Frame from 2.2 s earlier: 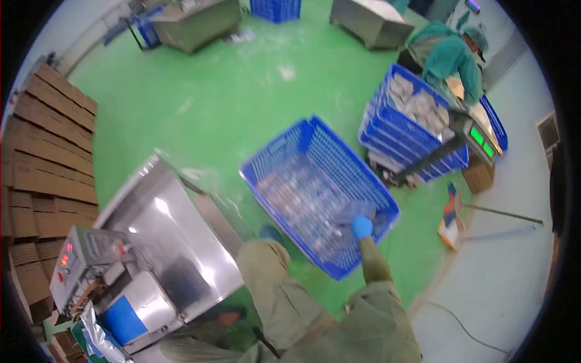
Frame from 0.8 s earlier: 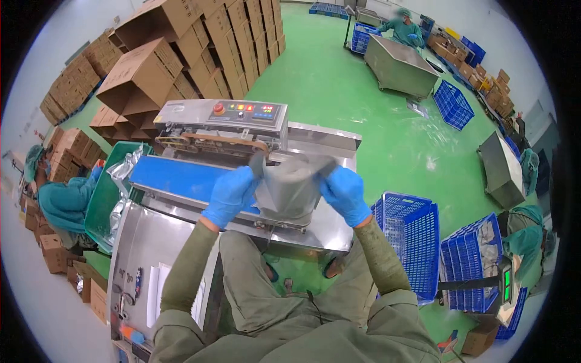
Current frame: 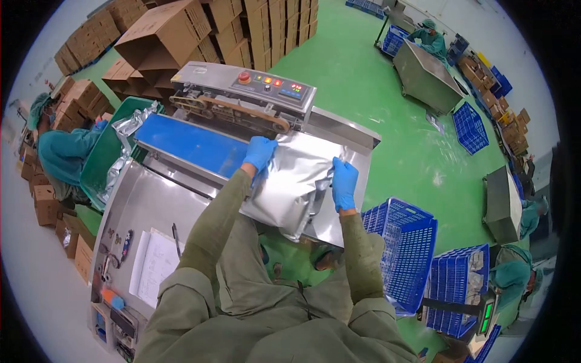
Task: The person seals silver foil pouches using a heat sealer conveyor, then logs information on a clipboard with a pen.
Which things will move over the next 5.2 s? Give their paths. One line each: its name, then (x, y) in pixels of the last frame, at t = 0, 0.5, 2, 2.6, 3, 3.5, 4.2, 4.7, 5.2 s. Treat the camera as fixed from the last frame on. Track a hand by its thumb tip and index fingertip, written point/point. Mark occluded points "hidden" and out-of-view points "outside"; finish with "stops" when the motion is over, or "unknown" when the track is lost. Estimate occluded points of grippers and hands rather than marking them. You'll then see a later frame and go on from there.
silver foil pouch: (292, 182) (239, 160) (135, 122) (135, 122) (135, 122) (135, 122) (135, 122) (135, 122) hidden
silver foil pouch: hidden hidden (349, 173) (288, 153) (289, 179) (297, 186) (258, 169) (202, 147) (136, 126)
left hand: (275, 143)/(273, 151) (230, 128)/(226, 133) (368, 205)/(369, 180) (281, 185)/(281, 163) (258, 161)/(267, 149) (283, 149)/(278, 158) (237, 125)/(236, 131) (234, 171)/(227, 157) (281, 253)/(278, 246)
right hand: (336, 159)/(331, 169) (305, 152)/(305, 156) (438, 225)/(435, 230) (336, 156)/(339, 155) (349, 180)/(355, 175) (343, 166)/(338, 176) (297, 139)/(291, 151) (363, 215)/(358, 216) (372, 306)/(374, 317)

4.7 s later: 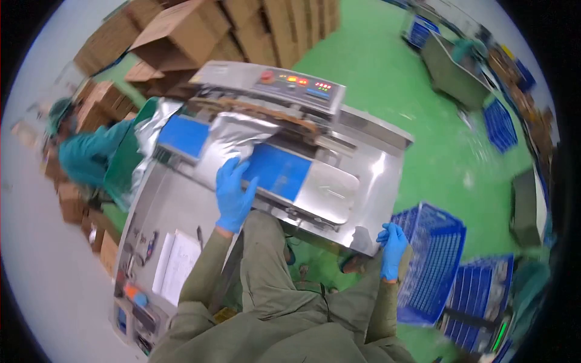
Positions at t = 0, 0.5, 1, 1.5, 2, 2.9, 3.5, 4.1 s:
silver foil pouch: (228, 146) (157, 128) stops
empty blue plastic crate: (427, 261) (427, 261) (479, 213) (494, 151) stops
left hand: (257, 180)/(249, 166) (304, 264)/(302, 256) (290, 267)/(290, 257) (298, 271)/(290, 276) (290, 270)/(286, 270) (134, 175)/(133, 173) (242, 290)/(239, 297) (221, 259)/(216, 256)
right hand: (392, 226)/(386, 226) (393, 316)/(393, 326) (463, 229)/(461, 237) (424, 227)/(420, 225) (360, 241)/(356, 249) (338, 260)/(337, 265) (327, 268)/(329, 276) (341, 266)/(343, 270)

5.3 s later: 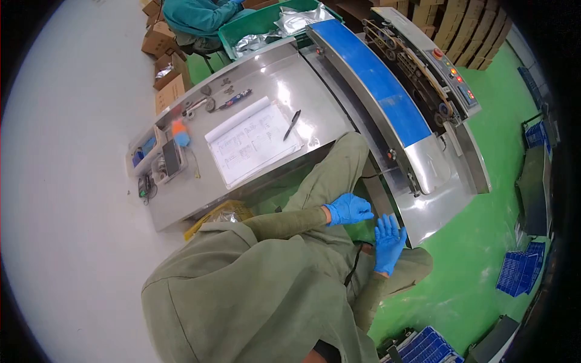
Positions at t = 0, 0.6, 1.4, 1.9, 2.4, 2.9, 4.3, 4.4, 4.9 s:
left hand: (370, 216)/(363, 212) (364, 230)/(357, 223) (363, 230)/(355, 225) (355, 228)/(352, 224) (364, 221)/(361, 219) (375, 212)/(370, 210) (227, 170)/(226, 150) stops
right hand: (404, 228)/(390, 216) (374, 220)/(366, 223) (357, 224)/(355, 225) (357, 218)/(357, 220) (360, 226)/(360, 227) (368, 223)/(366, 223) (282, 107)/(280, 106) (274, 108)/(272, 107) (270, 118)/(270, 116)

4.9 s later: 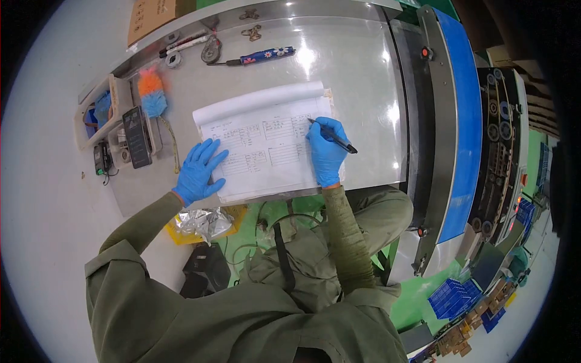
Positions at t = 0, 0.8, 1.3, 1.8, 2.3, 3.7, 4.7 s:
black pen: (333, 136) (330, 137) (332, 136) (331, 136) (346, 133) (341, 140) (341, 140)
right hand: (315, 125)/(317, 123) (314, 126)/(316, 123) (314, 126)/(316, 124) (314, 125)/(317, 123) (331, 121)/(328, 124) (362, 260)/(356, 260) (366, 258)/(362, 256)

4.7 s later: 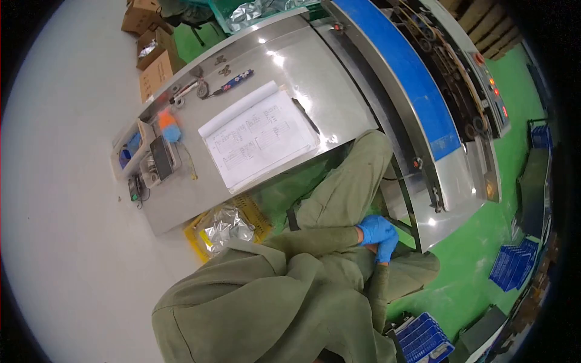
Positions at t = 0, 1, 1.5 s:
left hand: (391, 232)/(384, 231) (231, 181)/(231, 158) (231, 180)/(231, 159)
right hand: (386, 226)/(383, 227) (290, 107)/(291, 104) (278, 110)/(279, 107)

